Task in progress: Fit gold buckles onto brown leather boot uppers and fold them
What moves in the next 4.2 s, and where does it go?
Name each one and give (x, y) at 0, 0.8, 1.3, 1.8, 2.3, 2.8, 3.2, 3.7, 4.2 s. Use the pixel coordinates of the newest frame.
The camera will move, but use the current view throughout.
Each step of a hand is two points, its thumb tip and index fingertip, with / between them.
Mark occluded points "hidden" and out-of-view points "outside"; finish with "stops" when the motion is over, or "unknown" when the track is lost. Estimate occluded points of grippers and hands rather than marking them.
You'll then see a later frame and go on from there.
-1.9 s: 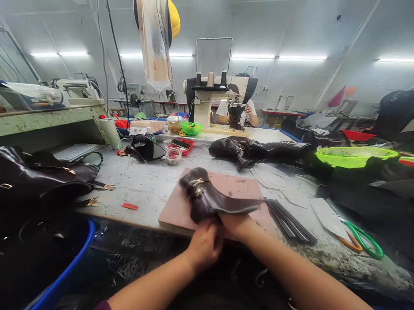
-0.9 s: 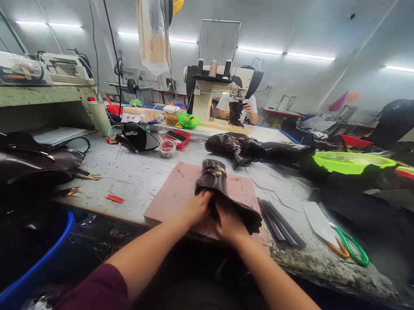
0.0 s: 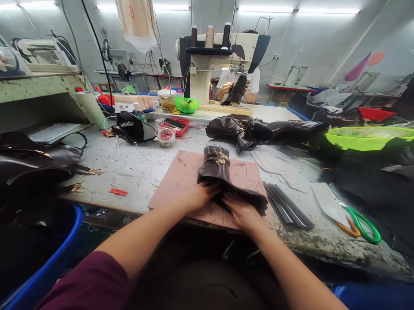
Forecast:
left hand: (210, 196)/(220, 191) (228, 198)/(238, 195) (230, 203)/(240, 198) (224, 222)/(239, 205) (245, 215)/(240, 210) (241, 211)/(243, 203) (228, 208)/(232, 206) (234, 202)/(242, 198) (231, 201)/(235, 195)
right hand: (233, 207)/(219, 200) (243, 205)/(237, 201) (249, 207)/(244, 200) (252, 214)/(246, 215) (251, 211)/(245, 209) (252, 208)/(244, 209) (254, 216)/(246, 214) (248, 192)/(244, 182) (249, 187)/(245, 189)

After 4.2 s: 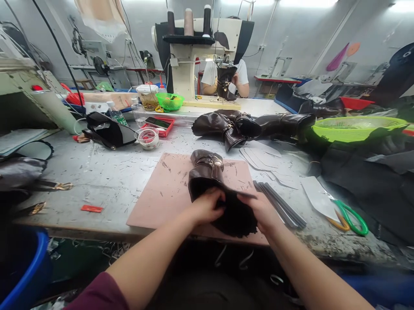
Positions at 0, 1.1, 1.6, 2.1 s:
brown leather boot upper with fastened gold buckle: (213, 185) (203, 209) (177, 221) (225, 249)
right hand: (237, 196)/(234, 197) (232, 206)/(216, 187) (266, 252)/(260, 236) (306, 170)/(282, 173)

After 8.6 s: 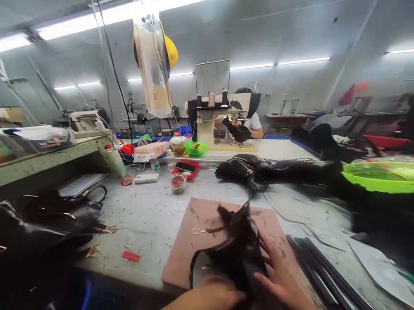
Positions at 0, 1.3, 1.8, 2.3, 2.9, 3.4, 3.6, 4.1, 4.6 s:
brown leather boot upper with loose buckle strap: (233, 250) (226, 236) (230, 227) stops
white notched stiffener sheet: hidden hidden (282, 198) (282, 198) (292, 203) (292, 199) (294, 196) (328, 193) (341, 237)
right hand: (257, 268)/(259, 236) (258, 217)/(255, 209) (288, 196)/(289, 194) (295, 205)/(294, 200) (300, 205)/(299, 201) (301, 200)/(299, 198) (303, 196)/(301, 193) (357, 203)/(341, 200) (371, 257)/(358, 231)

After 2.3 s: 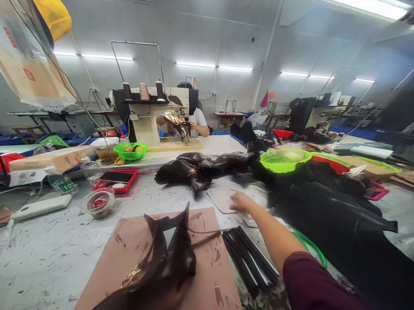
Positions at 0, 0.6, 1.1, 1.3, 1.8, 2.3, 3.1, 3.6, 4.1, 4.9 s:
white notched stiffener sheet: (222, 200) (228, 203) (228, 199) (229, 196) (246, 193) (252, 241) (187, 233) (204, 241) (181, 218) (335, 229)
white stiffener sheet: hidden hidden hidden hidden hidden hidden (363, 216) (238, 218) (259, 202) (249, 209)
small white stiffener piece: hidden hidden hidden hidden hidden hidden (218, 201) hidden hidden (196, 220)
left hand: (188, 278)/(186, 273) (250, 238)/(244, 228) (256, 236)/(239, 206) (257, 235)/(239, 207) (249, 199)/(250, 200) (251, 260)/(236, 233) (193, 249)/(185, 233) (195, 258)/(192, 242) (174, 238)/(165, 222) (196, 221)/(194, 215)
right hand: (231, 203)/(230, 198) (233, 203)/(233, 199) (234, 198)/(233, 196) (234, 194)/(233, 192) (263, 200)/(255, 198) (271, 255)/(264, 228) (369, 233)/(358, 234) (250, 218)/(239, 212) (257, 209)/(251, 202) (355, 236)/(339, 228)

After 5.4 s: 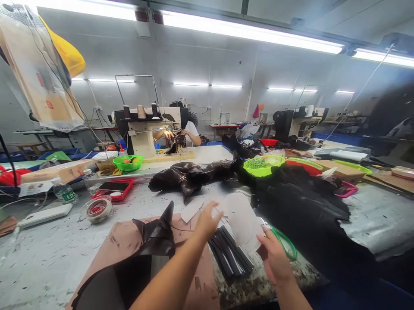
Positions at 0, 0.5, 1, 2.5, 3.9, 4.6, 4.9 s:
white notched stiffener sheet: (243, 220) (239, 233) (210, 212) (169, 203) (147, 275) (207, 264) (195, 291)
white notched stiffener sheet: hidden hidden (241, 214) (262, 205) (229, 205) (232, 220) (232, 220)
left hand: (220, 216)/(219, 206) (244, 242)/(239, 222) (194, 204)/(195, 202) (169, 208)/(169, 204) (131, 292)/(128, 286) outside (179, 309)/(177, 294)
right hand: (256, 231)/(253, 222) (249, 232)/(245, 230) (255, 217)/(248, 218) (270, 215)/(262, 213) (233, 211)/(234, 210) (203, 273)/(198, 263) (201, 285)/(202, 267)

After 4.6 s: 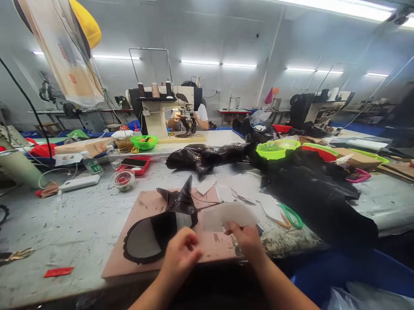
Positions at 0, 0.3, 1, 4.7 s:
brown leather boot upper with loose buckle strap: (165, 226) (165, 226) (165, 226) (191, 210)
white notched stiffener sheet: (228, 217) (216, 236) (206, 258) hidden
left hand: (207, 245)/(201, 243) (205, 246)/(201, 239) (187, 254)/(204, 248) (211, 252)/(204, 223)
right hand: (225, 222)/(219, 217) (223, 230)/(221, 221) (216, 258)/(201, 250) (197, 220)/(198, 212)

